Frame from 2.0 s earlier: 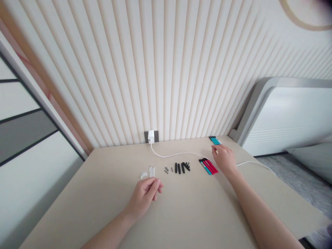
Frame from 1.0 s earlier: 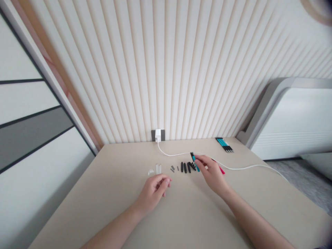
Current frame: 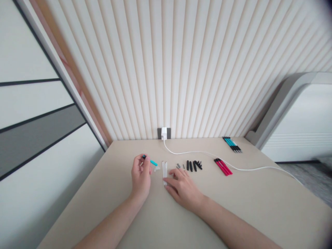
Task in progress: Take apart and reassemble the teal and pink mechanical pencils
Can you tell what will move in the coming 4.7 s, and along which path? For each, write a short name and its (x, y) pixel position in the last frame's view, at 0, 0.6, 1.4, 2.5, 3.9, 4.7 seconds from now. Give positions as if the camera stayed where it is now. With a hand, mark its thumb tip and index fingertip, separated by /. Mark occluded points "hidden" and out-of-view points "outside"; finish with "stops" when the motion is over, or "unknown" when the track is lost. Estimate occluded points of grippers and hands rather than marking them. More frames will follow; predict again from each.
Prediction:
teal mechanical pencil barrel: (150, 161) (174, 168) (175, 167) (177, 173) (174, 179) (156, 163)
left hand: (149, 158)/(148, 158) (168, 170)/(166, 171) (154, 170)/(155, 172) (168, 177)/(175, 173) (174, 182)/(177, 175) (158, 164)/(159, 160)
right hand: (168, 187)/(163, 181) (181, 170)/(177, 164) (183, 170)/(179, 167) (177, 175)/(176, 167) (177, 180)/(176, 174) (174, 184)/(168, 179)

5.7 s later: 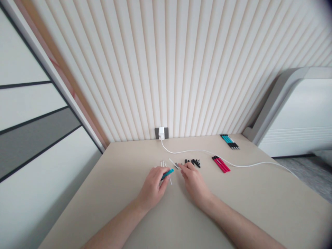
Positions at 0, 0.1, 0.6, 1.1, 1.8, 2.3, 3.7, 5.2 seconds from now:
thin white refill tube: (175, 164) (176, 162) (185, 159) (181, 166) (177, 168) (176, 173) (175, 172) (171, 169)
right hand: (186, 173)/(175, 169) (184, 170)/(175, 165) (185, 162)/(184, 161) (176, 172)/(175, 168) (179, 168)/(177, 167) (176, 173)/(175, 175) (176, 173)/(174, 176) (180, 168)/(179, 171)

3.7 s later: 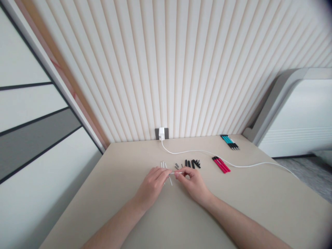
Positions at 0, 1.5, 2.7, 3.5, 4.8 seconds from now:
small metal spring: (176, 167) (178, 168) (173, 176) stops
right hand: (176, 173)/(174, 177) (180, 169)/(179, 171) (177, 176)/(173, 169) (186, 168)/(185, 168) (191, 161)/(187, 155)

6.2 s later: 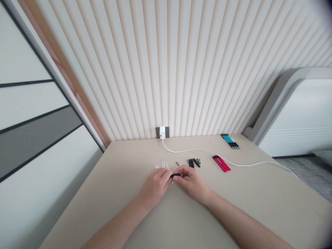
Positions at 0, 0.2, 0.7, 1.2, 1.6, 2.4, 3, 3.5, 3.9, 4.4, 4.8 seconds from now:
teal mechanical pencil barrel: hidden hidden (167, 173) (167, 172) (169, 173) (169, 173) (167, 171) (169, 172) (170, 166) (169, 164) (168, 164)
black pencil grip section: (175, 175) (174, 173) (175, 170) (176, 171) (177, 173) (176, 173) (175, 169) (176, 172) (182, 162) stops
left hand: (172, 178)/(173, 178) (172, 176)/(172, 176) (169, 174)/(172, 171) (169, 174)/(170, 173) (170, 174)/(171, 174) (168, 176)/(170, 175) (168, 174)/(169, 172) (169, 175)/(170, 174) (166, 167)/(164, 166) (166, 167)/(164, 166) (164, 165)/(162, 163)
right hand: (174, 177)/(174, 176) (176, 175)/(174, 172) (180, 171)/(176, 170) (178, 172)/(175, 168) (179, 169)/(178, 177) (180, 171)/(180, 177) (183, 166)/(180, 163) (180, 171)/(182, 179) (186, 162)/(182, 162) (186, 164)/(183, 163) (204, 151)/(200, 149)

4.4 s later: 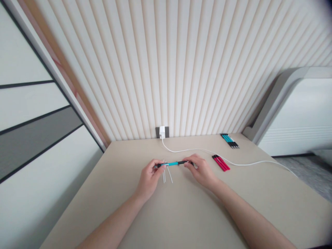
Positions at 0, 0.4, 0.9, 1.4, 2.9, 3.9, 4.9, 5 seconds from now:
metal cone pencil tip: hidden hidden hidden (192, 156) (185, 162) stops
right hand: (185, 163)/(182, 163) (204, 151)/(199, 148) (198, 158)/(196, 159) (194, 154)/(191, 157) (184, 163)/(185, 163) (186, 161)/(185, 164) (186, 162)/(185, 165) (187, 163)/(186, 168)

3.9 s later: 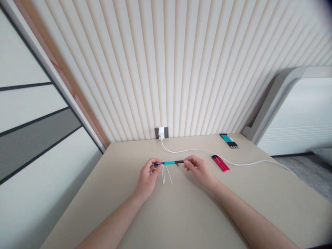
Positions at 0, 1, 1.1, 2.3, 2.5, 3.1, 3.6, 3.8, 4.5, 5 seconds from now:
teal mechanical pencil barrel: (167, 163) (166, 163) (166, 163) (161, 167) (162, 168) (168, 177) (169, 178) (170, 177) (170, 157) (226, 140)
black pencil grip section: (179, 162) (179, 163) (179, 163) (170, 178) (170, 180) (171, 192) (170, 192) (174, 192) (183, 164) (232, 146)
metal cone pencil tip: (185, 162) (185, 163) (186, 164) (175, 184) (173, 187) (172, 201) (171, 201) (176, 201) hidden hidden
left hand: (162, 166)/(161, 164) (162, 164)/(161, 163) (162, 164)/(161, 163) (161, 164)/(157, 154) (164, 165)/(157, 154) (169, 172)/(167, 160) (171, 174)/(169, 161) (169, 173)/(166, 158) (162, 166)/(155, 152) (169, 173)/(172, 174)
right hand: (185, 162)/(184, 164) (186, 162)/(184, 166) (186, 163)/(186, 169) (174, 186)/(180, 193) (172, 189)/(179, 194) (175, 182)/(180, 190) (174, 183)/(178, 191) (173, 186)/(177, 191) (184, 166)/(181, 165) (232, 148)/(232, 150)

